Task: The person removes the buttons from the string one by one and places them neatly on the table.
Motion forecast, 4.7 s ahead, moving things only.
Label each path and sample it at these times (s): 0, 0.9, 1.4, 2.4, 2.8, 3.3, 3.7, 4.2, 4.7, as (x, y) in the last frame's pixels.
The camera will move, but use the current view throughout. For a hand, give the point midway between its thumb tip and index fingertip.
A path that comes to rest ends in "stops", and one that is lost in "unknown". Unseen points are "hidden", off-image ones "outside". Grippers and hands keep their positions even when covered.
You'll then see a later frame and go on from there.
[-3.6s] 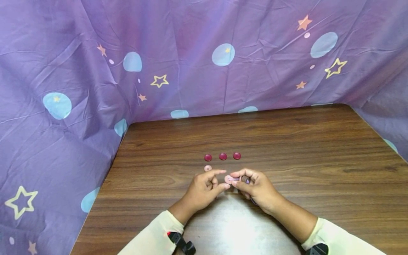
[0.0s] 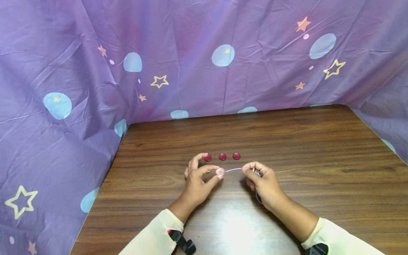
left hand: (226, 172) (226, 168) (229, 167) (230, 166) (230, 165) (230, 165) (230, 165) (230, 164) (227, 160)
right hand: (247, 169) (254, 165) (256, 161) (249, 163) stops

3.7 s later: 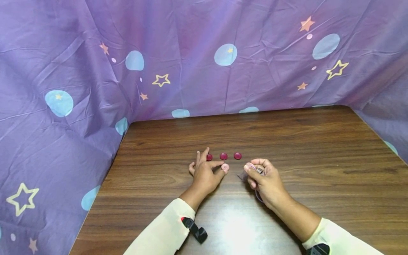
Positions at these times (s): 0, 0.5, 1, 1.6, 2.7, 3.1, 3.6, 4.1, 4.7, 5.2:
light pink button: (249, 166) (249, 166) (247, 165) (246, 164) (247, 162) (246, 163) (239, 167) (237, 169) stops
lavender string with buttons: (258, 170) (258, 170) (257, 169) (257, 168) (256, 165) (255, 166) (248, 169) stops
left hand: (232, 165) (231, 164) (228, 160) (230, 157) (238, 165) (240, 167) (241, 168) stops
right hand: (253, 165) (252, 165) (251, 164) (251, 164) (253, 160) (252, 163) (244, 167) stops

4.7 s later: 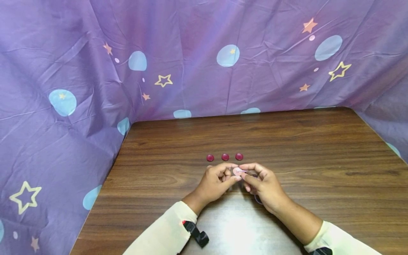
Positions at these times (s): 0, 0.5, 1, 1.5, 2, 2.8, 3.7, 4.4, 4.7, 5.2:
light pink button: (237, 171) (237, 171) (237, 170) (235, 168) (234, 167) (230, 163) (231, 164) (235, 165) (238, 166) (241, 167)
lavender string with buttons: (248, 173) (250, 171) (251, 173) (255, 173) (257, 170) (255, 165) (265, 164) (267, 167) (270, 168) (272, 170)
left hand: (244, 173) (243, 172) (243, 171) (241, 169) (240, 168) (236, 164) (237, 163) (241, 164) (244, 165) (247, 165)
right hand: (244, 171) (247, 171) (247, 172) (249, 171) (252, 168) (256, 165) (266, 161) (262, 162) (265, 164) (272, 166)

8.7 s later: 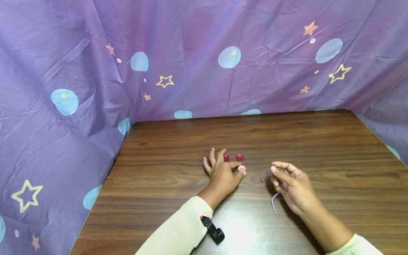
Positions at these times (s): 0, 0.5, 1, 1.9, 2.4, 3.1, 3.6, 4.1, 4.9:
translucent gray button: hidden hidden hidden (256, 169) (248, 171) (237, 172) (230, 173) (229, 175) (225, 176)
lavender string with buttons: (276, 169) (275, 170) (274, 170) (267, 172) (259, 173) (249, 173) (244, 174) stops
left hand: (249, 167) (247, 166) (247, 163) (249, 167) (248, 169) (242, 171) (237, 172) (236, 173) (232, 175)
right hand: (275, 166) (274, 167) (272, 166) (261, 168) (253, 171) (244, 172) (239, 173) stops

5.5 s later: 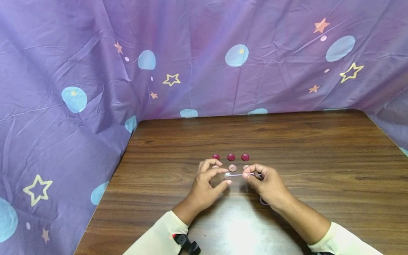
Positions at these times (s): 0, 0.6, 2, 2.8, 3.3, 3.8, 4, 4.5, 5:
translucent gray button: (228, 176) (224, 175) (217, 177) stops
lavender string with buttons: (252, 174) (254, 171) (255, 165) stops
left hand: (235, 176) (230, 174) (223, 176) stops
right hand: (248, 175) (251, 172) (259, 162) (255, 162) stops

